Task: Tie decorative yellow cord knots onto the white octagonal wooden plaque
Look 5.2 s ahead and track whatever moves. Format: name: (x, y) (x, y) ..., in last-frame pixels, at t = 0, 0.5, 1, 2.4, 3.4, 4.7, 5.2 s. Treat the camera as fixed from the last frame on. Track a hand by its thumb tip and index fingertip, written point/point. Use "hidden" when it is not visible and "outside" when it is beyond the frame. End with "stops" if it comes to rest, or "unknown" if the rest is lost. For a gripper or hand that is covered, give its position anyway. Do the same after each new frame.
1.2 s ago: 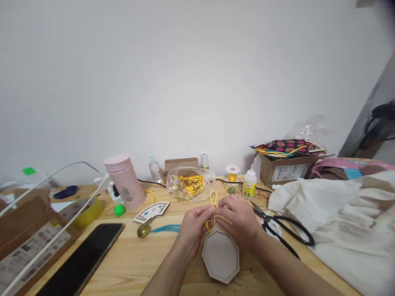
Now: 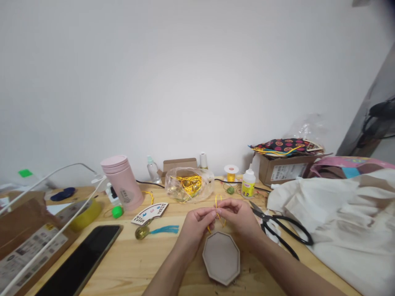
white octagonal wooden plaque: (222, 258) (222, 258) (221, 258) (221, 256) (217, 251) stops
left hand: (217, 213)/(222, 211) (217, 212)/(222, 217) (216, 213)/(221, 214) (220, 215)/(222, 216) (212, 208)/(214, 209) stops
right hand: (217, 210)/(217, 207) (218, 207)/(221, 205) (218, 206)/(221, 203) (222, 203)/(225, 196) (218, 210)/(216, 214) (219, 211)/(213, 215) (220, 210)/(216, 204)

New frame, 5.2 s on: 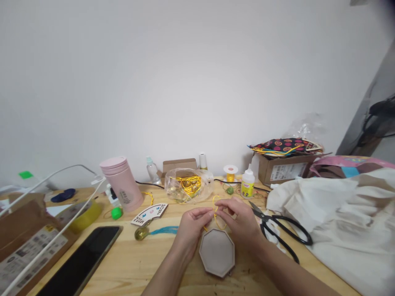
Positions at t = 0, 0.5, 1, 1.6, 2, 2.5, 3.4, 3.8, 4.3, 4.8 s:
left hand: (215, 213)/(216, 211) (215, 214)/(218, 212) (216, 215)/(220, 213) (216, 214)/(218, 211) (218, 213)/(215, 209) (215, 212)/(216, 208) (213, 211)/(210, 205) (216, 213)/(213, 209) (213, 210)/(220, 213) (215, 216)/(218, 221)
right hand: (219, 211)/(215, 205) (217, 211)/(219, 206) (215, 212)/(212, 213) (218, 206)/(221, 217) (216, 209)/(216, 211) (217, 209)/(216, 213) (215, 213)/(212, 214) (217, 210)/(214, 214) (218, 208)/(218, 215) (216, 212)/(216, 219)

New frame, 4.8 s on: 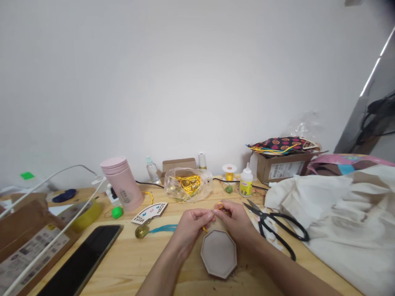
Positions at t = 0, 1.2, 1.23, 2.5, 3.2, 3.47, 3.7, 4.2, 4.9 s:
white octagonal wooden plaque: (218, 253) (218, 250) (218, 249) (215, 245) (213, 243) stops
yellow decorative cord: (215, 212) (209, 208) (208, 208) (216, 217) (210, 209) (211, 208) (204, 215) (215, 210) (210, 210)
left hand: (214, 214)/(216, 218) (208, 208)/(209, 215) (208, 207)/(208, 214) (216, 217)/(219, 220) (209, 208)/(210, 209) (209, 208)/(210, 209) (211, 212)/(215, 213) (213, 212)/(216, 212) (208, 209)/(210, 210)
right hand: (215, 210)/(214, 217) (214, 211)/(210, 215) (214, 212)/(210, 217) (219, 205)/(218, 210) (215, 213)/(216, 220) (215, 213)/(216, 217) (215, 213)/(215, 215) (215, 209)/(215, 214) (214, 213)/(217, 219)

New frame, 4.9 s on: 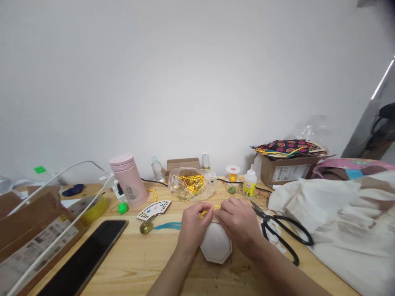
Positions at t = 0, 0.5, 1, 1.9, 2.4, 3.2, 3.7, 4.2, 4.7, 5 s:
white octagonal wooden plaque: (216, 242) (223, 244) (218, 243) (221, 246) (219, 246) (221, 245) (224, 250) (219, 245) stops
yellow decorative cord: (214, 209) (223, 213) (213, 208) (221, 210) (215, 209) (219, 212) (224, 215) (215, 206) (219, 214) (220, 218)
left hand: (212, 208)/(214, 209) (220, 215)/(224, 214) (212, 208)/(214, 207) (217, 211)/(218, 211) (213, 211)/(216, 211) (218, 214)/(220, 213) (222, 217)/(221, 216) (214, 207)/(214, 206) (219, 216)/(222, 216) (221, 217)/(224, 217)

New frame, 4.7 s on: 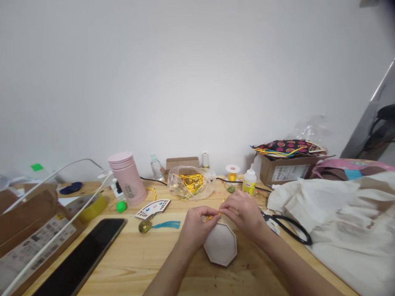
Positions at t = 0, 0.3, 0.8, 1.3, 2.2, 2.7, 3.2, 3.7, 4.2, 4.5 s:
yellow decorative cord: (218, 213) (219, 217) (219, 214) (223, 221) (216, 204) stops
left hand: (218, 215)/(221, 215) (220, 216)/(223, 216) (220, 215)/(220, 213) (222, 222)/(225, 222) (217, 207)/(216, 205) (217, 207)/(217, 203) (218, 207)/(219, 207) stops
right hand: (221, 208)/(222, 211) (223, 211)/(222, 215) (222, 209)/(221, 212) (224, 216)/(225, 221) (220, 206)/(217, 209) (221, 205)/(218, 210) (221, 208)/(220, 211) (223, 206)/(220, 210) (222, 207)/(216, 210) (222, 206)/(220, 208)

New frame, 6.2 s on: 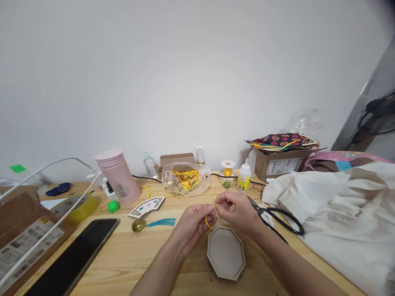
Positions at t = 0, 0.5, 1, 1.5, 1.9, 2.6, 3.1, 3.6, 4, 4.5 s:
yellow decorative cord: (211, 216) (209, 217) (211, 210) (211, 209) (210, 211) (208, 209) (210, 209) (210, 208) (211, 210) (213, 210)
left hand: (214, 207)/(214, 216) (213, 206)/(214, 214) (211, 204)/(213, 214) (212, 204)/(213, 212) (212, 206)/(213, 210) (209, 203)/(212, 207) (211, 205)/(212, 211) (211, 205)/(211, 211) (212, 206)/(213, 210) (216, 209)/(218, 213)

